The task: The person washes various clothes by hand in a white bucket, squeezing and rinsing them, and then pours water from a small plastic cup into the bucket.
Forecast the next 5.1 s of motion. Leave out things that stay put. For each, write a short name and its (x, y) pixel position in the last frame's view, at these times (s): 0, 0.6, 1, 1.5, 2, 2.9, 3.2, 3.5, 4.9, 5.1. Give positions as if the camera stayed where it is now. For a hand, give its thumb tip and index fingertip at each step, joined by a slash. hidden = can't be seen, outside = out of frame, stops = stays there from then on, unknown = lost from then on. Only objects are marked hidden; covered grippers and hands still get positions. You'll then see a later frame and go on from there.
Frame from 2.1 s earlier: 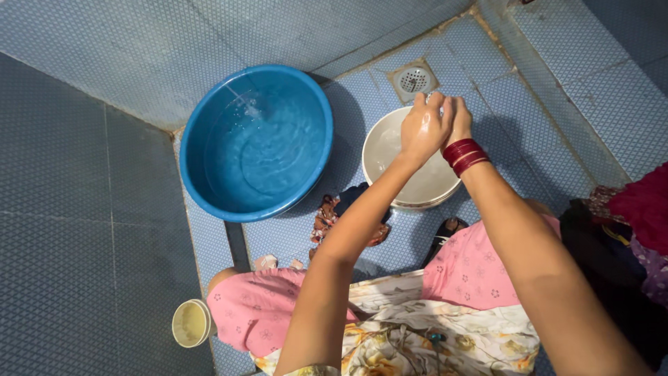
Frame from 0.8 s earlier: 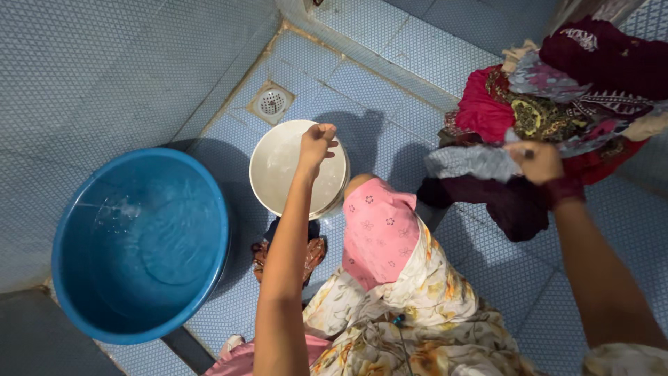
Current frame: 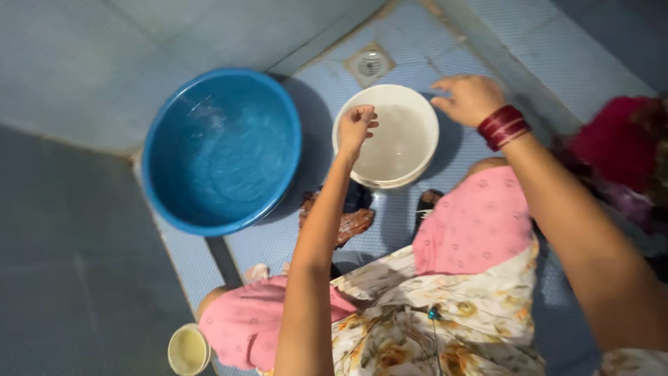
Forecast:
dark navy cloth: (357, 196) (348, 190) (343, 191) (301, 136) (334, 46) (357, 122) (354, 119) (374, 143) (392, 97) (404, 17)
left hand: (371, 109)/(373, 112) (355, 189)/(332, 177) (332, 191)/(324, 189) (289, 142)/(284, 139) (305, 68)/(292, 53) (313, 99)/(308, 82) (309, 105)/(305, 81) (390, 138)/(375, 91) (373, 93)/(375, 75) (360, 54)/(357, 22)
right hand: (433, 103)/(436, 88) (381, 145)/(377, 132) (384, 138)/(381, 124) (383, 142)/(380, 128) (393, 101)/(405, 49) (388, 143)/(389, 118) (393, 123)/(403, 113) (375, 125)/(380, 117) (409, 105)/(413, 102) (407, 107)/(412, 99)

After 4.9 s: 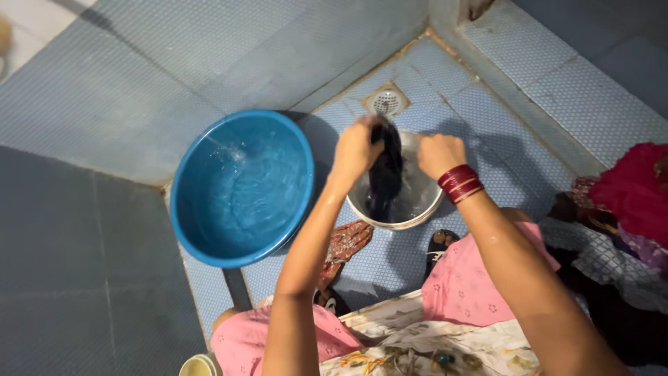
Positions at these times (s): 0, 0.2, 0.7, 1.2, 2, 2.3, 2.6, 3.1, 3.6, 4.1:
dark navy cloth: (384, 167) (366, 138) (399, 170) (399, 186) (366, 128) (357, 140) (364, 156) (412, 176) (492, 129) (641, 222)
left hand: (379, 143)/(381, 126) (358, 118)/(354, 92) (408, 185)/(400, 166) (398, 195)/(396, 188) (354, 111)/(343, 93) (327, 112)/(314, 100) (321, 151)/(312, 143) (396, 205)/(389, 188) (414, 223)/(412, 216) (417, 222)/(413, 217)
right hand: (419, 150)/(423, 147) (416, 153)/(421, 145) (412, 154)/(421, 146) (414, 158)/(414, 144) (370, 166)/(384, 112) (376, 171)/(382, 153) (402, 166)/(416, 152) (420, 157)/(432, 137) (514, 119)/(533, 94) outside

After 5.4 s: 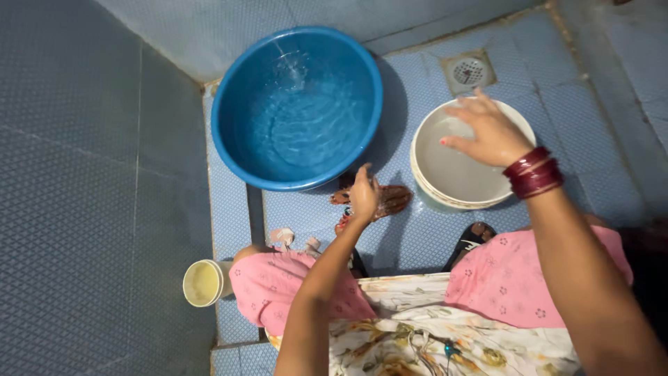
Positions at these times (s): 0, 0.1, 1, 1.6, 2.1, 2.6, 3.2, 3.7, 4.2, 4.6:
brown floral patterned cloth: (380, 200) (378, 197) (365, 212) (379, 180) (435, 108) (489, 160) (510, 156) (480, 160) (433, 175) (493, 137)
left hand: (373, 178)/(369, 165) (377, 196)/(373, 186) (387, 221)/(388, 212) (386, 174)/(376, 166) (419, 109)/(413, 102) (469, 149)/(458, 100) (487, 135)/(502, 101) (463, 167)/(475, 141) (454, 193)/(460, 180) (474, 140)/(483, 125)
right hand: (443, 145)/(445, 112) (451, 130)/(455, 100) (485, 129)/(495, 109) (486, 139)/(493, 116) (461, 143)/(495, 79) (478, 142)/(497, 92) (524, 139)/(516, 109) (513, 136)/(523, 112) (496, 138)/(502, 113) (484, 141)/(494, 123)

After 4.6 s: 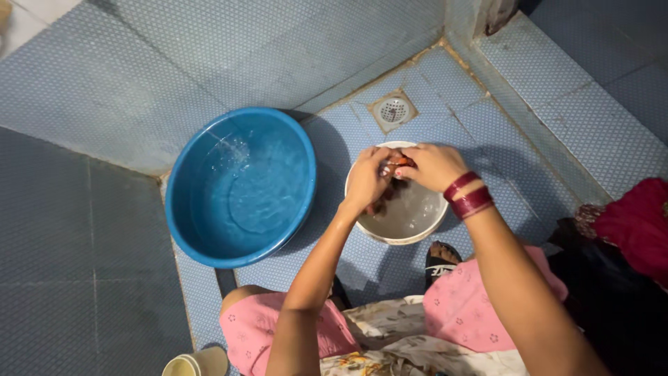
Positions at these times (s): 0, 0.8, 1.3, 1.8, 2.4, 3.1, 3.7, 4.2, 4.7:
brown floral patterned cloth: (390, 175) (393, 206) (386, 179) (390, 189) (386, 202) (380, 206) (403, 163) (402, 185) (399, 194)
left hand: (393, 172)/(395, 157) (398, 216)/(400, 207) (388, 165)/(385, 151) (391, 178)/(390, 170) (413, 206)/(417, 196) (414, 212)/(411, 201) (399, 156)/(396, 138) (408, 197)/(410, 185) (406, 202)/(410, 196)
right hand: (398, 173)/(403, 154) (409, 167)/(410, 144) (422, 157)/(425, 133) (421, 158)/(423, 136) (419, 155)/(421, 133) (418, 155)/(418, 137) (429, 144)/(438, 124) stops

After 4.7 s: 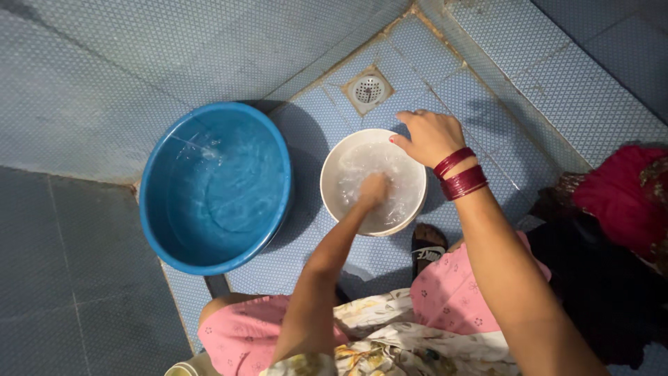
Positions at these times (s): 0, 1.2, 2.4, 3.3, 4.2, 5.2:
brown floral patterned cloth: (378, 184) hidden (347, 194) (382, 176) (378, 171) (381, 177)
left hand: (385, 191)/(390, 184) (392, 201)/(393, 193) (382, 188)/(383, 180) (389, 183)/(383, 169) (373, 184)/(361, 150) (368, 186)/(372, 167)
right hand: (392, 139)/(400, 116) (389, 143)/(396, 118) (387, 145)/(391, 120) (388, 150)/(391, 132) (383, 152)/(383, 135) (376, 173)/(371, 134)

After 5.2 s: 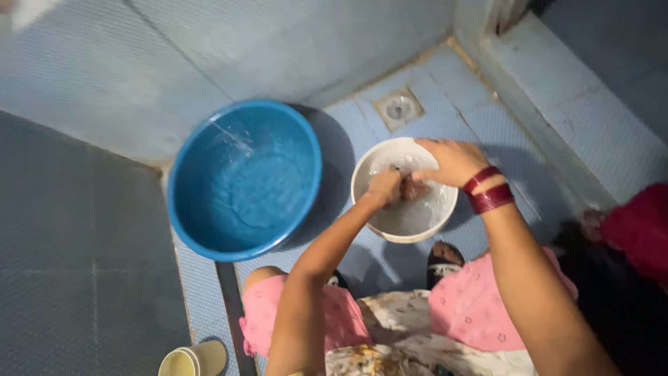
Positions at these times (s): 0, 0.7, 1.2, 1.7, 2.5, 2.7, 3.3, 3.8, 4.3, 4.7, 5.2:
brown floral patterned cloth: (410, 188) (421, 181) (417, 207) (420, 206) (415, 173) (426, 180) (441, 139) (432, 146) (386, 110) (423, 129) (422, 116)
left hand: (396, 194)/(402, 177) (440, 153)/(427, 100) (403, 170)/(422, 151) (394, 169)/(391, 167) (420, 157)/(421, 168) (429, 184)/(432, 150) (437, 172)/(430, 129) (438, 158)/(423, 151) (397, 113)/(383, 106) (437, 145)/(415, 120) (424, 137)/(409, 118)
right hand: (416, 177)/(417, 141) (427, 141)/(425, 141) (404, 189)/(399, 182) (402, 196)/(406, 168) (417, 142)/(415, 136) (426, 141)/(434, 132) (423, 121)/(428, 142) (415, 132)/(411, 137) (436, 127)/(423, 130) (444, 116)/(417, 121) (433, 125)/(413, 127)

